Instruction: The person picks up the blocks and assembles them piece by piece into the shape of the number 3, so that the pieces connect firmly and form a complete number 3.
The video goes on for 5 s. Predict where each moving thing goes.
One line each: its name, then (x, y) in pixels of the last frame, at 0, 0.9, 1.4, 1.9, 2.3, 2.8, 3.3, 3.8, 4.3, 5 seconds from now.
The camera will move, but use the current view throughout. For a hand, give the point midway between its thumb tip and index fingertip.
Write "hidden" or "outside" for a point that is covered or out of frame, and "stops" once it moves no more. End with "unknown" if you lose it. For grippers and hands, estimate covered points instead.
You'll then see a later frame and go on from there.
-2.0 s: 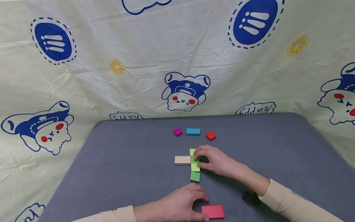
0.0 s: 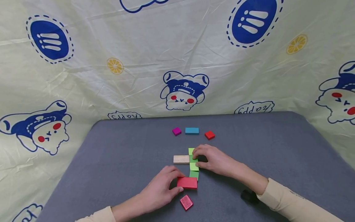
red square block: (186, 202) (186, 202) (186, 202) (186, 202) (186, 202) (186, 202) (187, 202) (187, 203) (180, 196) (162, 175)
left hand: (191, 183) (186, 185) (186, 185) (186, 185) (187, 184) (192, 192) (195, 206) (194, 206) (189, 197) (170, 174)

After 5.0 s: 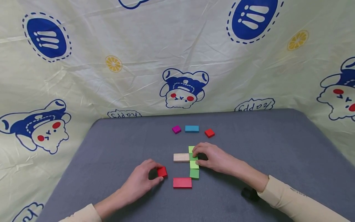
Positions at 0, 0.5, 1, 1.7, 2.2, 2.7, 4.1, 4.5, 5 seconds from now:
left hand: (170, 172) (173, 175) (175, 176) (175, 177) (176, 175) (170, 160) (184, 156) stops

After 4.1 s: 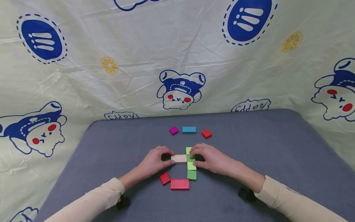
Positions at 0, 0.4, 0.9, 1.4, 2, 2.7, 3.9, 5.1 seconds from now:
red square block: (207, 134) (207, 134) (207, 134) (207, 133) (207, 134) (205, 136) (191, 142) (189, 143)
right hand: (197, 162) (199, 156) (209, 140) (213, 133) (212, 132) (211, 135) (197, 141) (197, 139)

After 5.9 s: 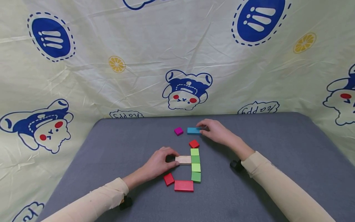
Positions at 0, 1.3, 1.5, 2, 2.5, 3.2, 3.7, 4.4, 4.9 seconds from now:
blue rectangular block: (194, 131) (193, 131) (192, 132) (187, 135) (185, 136) stops
right hand: (204, 129) (201, 132) (199, 133) (194, 135) (193, 136) (192, 136) (192, 137) (193, 135) (196, 136)

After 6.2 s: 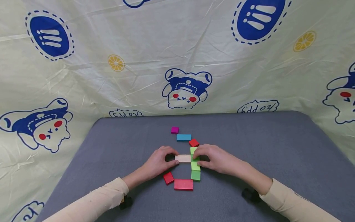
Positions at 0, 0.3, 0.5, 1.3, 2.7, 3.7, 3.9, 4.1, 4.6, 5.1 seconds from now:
purple square block: (175, 130) (175, 130) (175, 130) (175, 130) (175, 130) (170, 133) (169, 134) (168, 135) (169, 139) (171, 139)

